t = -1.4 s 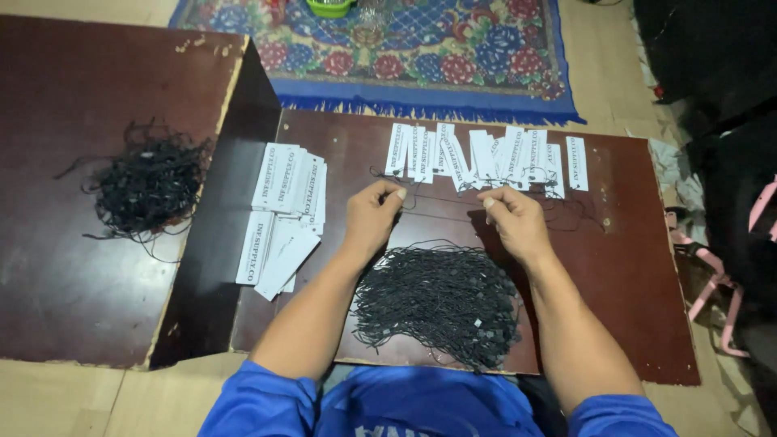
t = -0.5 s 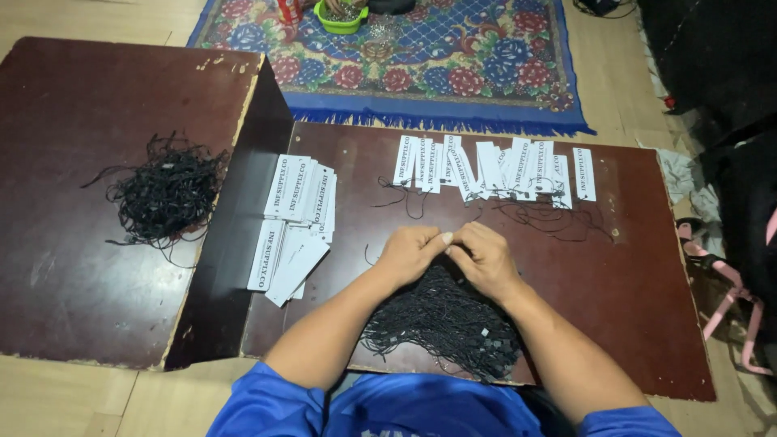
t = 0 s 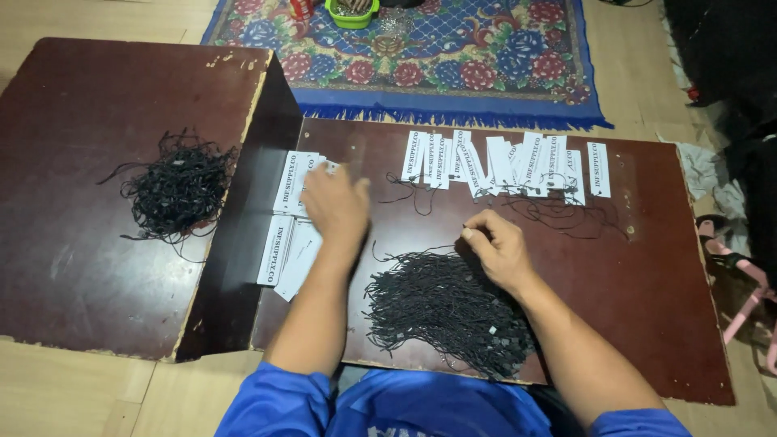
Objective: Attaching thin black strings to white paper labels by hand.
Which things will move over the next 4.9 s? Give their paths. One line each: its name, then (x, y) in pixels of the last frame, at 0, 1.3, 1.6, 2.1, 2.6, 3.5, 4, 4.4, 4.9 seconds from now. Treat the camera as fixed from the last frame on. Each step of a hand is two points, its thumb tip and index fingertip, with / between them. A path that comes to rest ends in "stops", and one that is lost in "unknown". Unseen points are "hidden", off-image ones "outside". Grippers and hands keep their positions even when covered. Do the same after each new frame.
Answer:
white paper label: hidden hidden hidden (434, 214) (437, 205) (449, 256) (456, 261) (463, 221) (562, 160)
thin black string: (449, 243) (464, 234) (463, 236) (452, 242) (453, 233) (466, 230) (465, 229) (455, 232) (476, 192)
left hand: (362, 183)/(344, 173) (335, 160)/(337, 162) (367, 147)/(375, 140) (420, 186)/(412, 173) (433, 192)/(431, 172) (462, 223)/(465, 223) (460, 225)/(462, 232) (427, 195)/(430, 197) (416, 189)/(414, 194)
right hand: (468, 228)/(466, 229) (475, 224)/(474, 220) (472, 226)/(471, 223) (455, 236)/(451, 239) (465, 226)/(460, 224) (470, 232)/(471, 235) (472, 234)/(471, 224) (489, 220)/(489, 216) (542, 189)/(543, 189)

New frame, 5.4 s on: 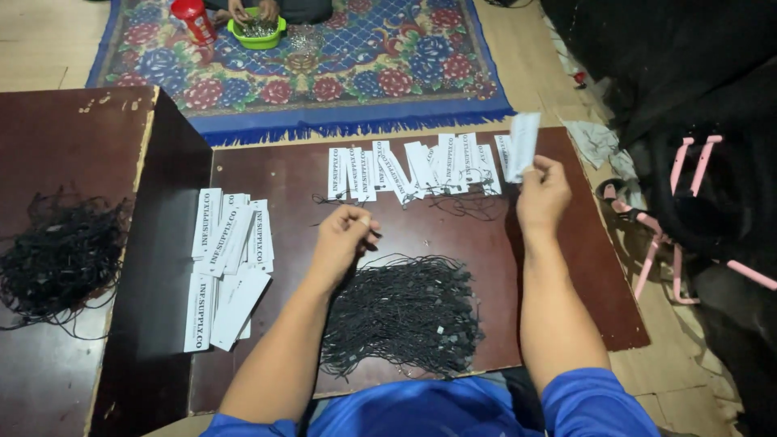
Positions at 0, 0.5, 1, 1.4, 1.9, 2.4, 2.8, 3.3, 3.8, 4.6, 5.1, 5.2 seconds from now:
white paper label: (523, 147) (493, 169) stops
thin black string: hidden hidden hidden hidden (402, 248) (407, 243) (411, 246) (409, 248) (410, 254) (400, 201) (402, 240) (403, 243)
left hand: (369, 220)/(370, 218) (377, 250)/(375, 241) (383, 251)/(382, 245) (387, 254)/(386, 245) (403, 256)/(400, 248) (394, 248)/(397, 246) (393, 252)/(390, 247) (406, 256)/(408, 243) (407, 252)/(408, 249) (352, 214)/(351, 219) (376, 230)/(371, 231) (390, 240)/(386, 244)
right hand: (534, 171)/(537, 161) (419, 248)/(415, 243) (411, 260)/(414, 255) (418, 257)/(424, 252) (407, 252)/(403, 242) (420, 245)/(419, 239) (428, 243)/(424, 238) (412, 248)/(405, 245) (416, 258)/(407, 238) (455, 202)/(447, 199) (432, 232)/(429, 225) (414, 248)/(405, 224)

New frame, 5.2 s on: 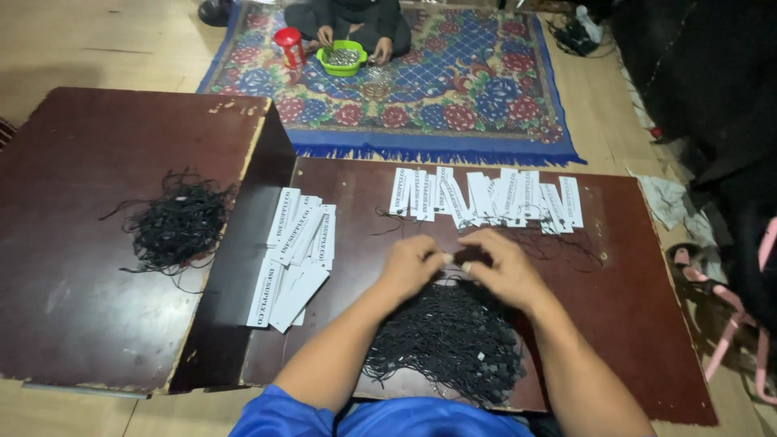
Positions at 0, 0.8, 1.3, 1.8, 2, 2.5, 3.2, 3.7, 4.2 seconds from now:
thin black string: (455, 263) (450, 263) (448, 266) (441, 271) stops
left hand: (444, 258)/(439, 262) (453, 255)/(449, 264) (446, 261)/(443, 263) (314, 225)/(300, 221) (311, 220)/(294, 216) (312, 220)/(292, 215) (306, 204)/(308, 212) (406, 230)/(399, 211) (398, 228)/(393, 207)
right hand: (467, 269)/(460, 245) (454, 265)/(451, 261) stops

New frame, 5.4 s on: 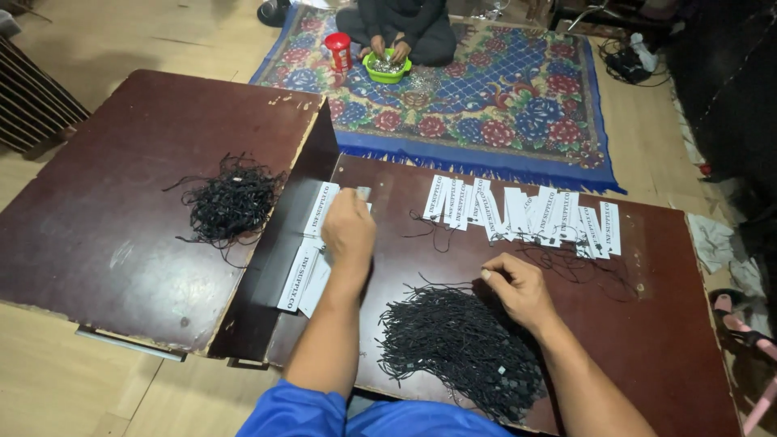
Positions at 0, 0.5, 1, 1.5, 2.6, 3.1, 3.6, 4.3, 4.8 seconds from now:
white paper label: (362, 198) (469, 257) (468, 272) (468, 275) (469, 276) (472, 294) stops
thin black string: (469, 280) (482, 275) (493, 268) (493, 266) (491, 269) (490, 269) stops
left hand: (356, 199)/(358, 201) (462, 264)/(480, 245) (475, 259)/(484, 255) (481, 264)/(483, 262) (474, 252)/(478, 245) (487, 272)/(492, 262) (479, 267)/(480, 268) (478, 268)/(479, 273) (480, 270)/(482, 274)

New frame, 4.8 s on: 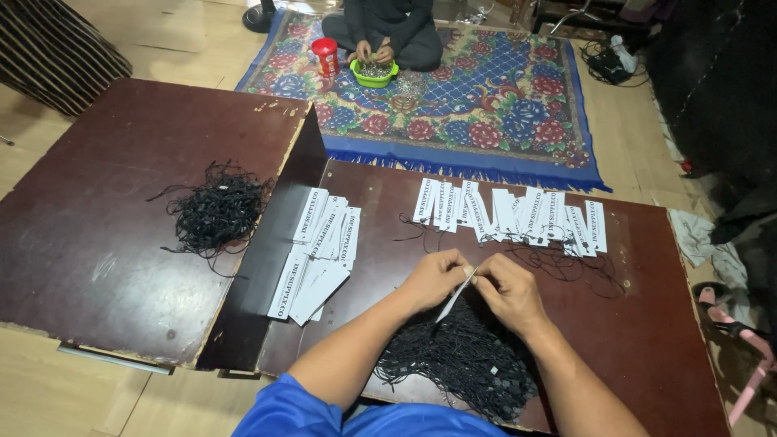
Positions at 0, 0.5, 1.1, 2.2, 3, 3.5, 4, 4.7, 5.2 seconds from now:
white paper label: (455, 295) (457, 296) (468, 254) (497, 231) (540, 216) (610, 207) (633, 227) (604, 234) (604, 234)
thin black string: (474, 273) (472, 273) (464, 275) (475, 263) (484, 268) (560, 260) (603, 264) (591, 272) (591, 272)
left hand: (468, 271)/(470, 274) (469, 267)/(469, 276) (451, 250)/(452, 251) (460, 269)/(456, 269) (448, 259)/(443, 262) (462, 278)/(459, 277) (453, 266)/(454, 262) stops
right hand: (476, 276)/(476, 278) (476, 281)/(476, 269) (480, 271)/(482, 274) (502, 257)/(506, 255) (534, 244)/(541, 242) (602, 236)/(607, 237) (643, 253)/(649, 244) (528, 289)/(529, 287) (526, 288)/(533, 283)

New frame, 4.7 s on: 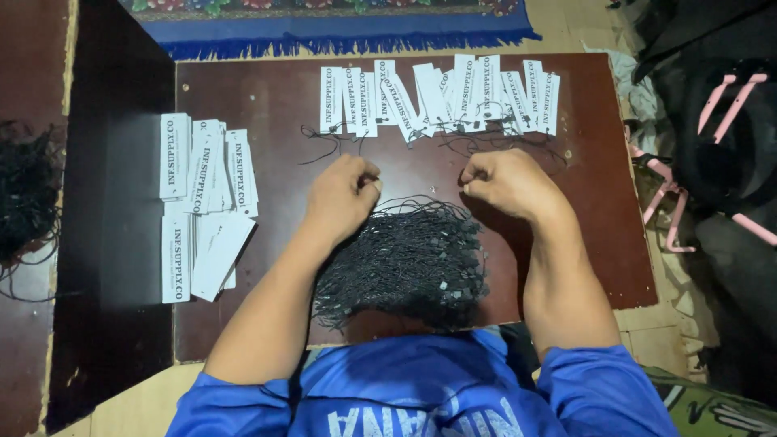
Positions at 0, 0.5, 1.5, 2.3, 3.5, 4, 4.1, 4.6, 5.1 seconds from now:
thin black string: hidden (438, 197) (415, 195) (419, 187) (410, 194) (411, 199) (411, 196) stops
left hand: (374, 185)/(376, 177) (374, 183)/(377, 175) (418, 216)/(422, 174) (390, 187)/(392, 182) (406, 198)/(412, 171) (408, 197)/(415, 170) (400, 188)/(405, 166) (243, 143)/(214, 137) (222, 155)/(200, 157)
right hand: (467, 188)/(468, 183) (465, 182)/(472, 175) (425, 197)/(425, 195) (454, 173)/(449, 161) (416, 199)/(412, 190) (414, 199)/(417, 204) (419, 193)/(420, 196) (424, 184)/(427, 183) (422, 186)/(423, 187)

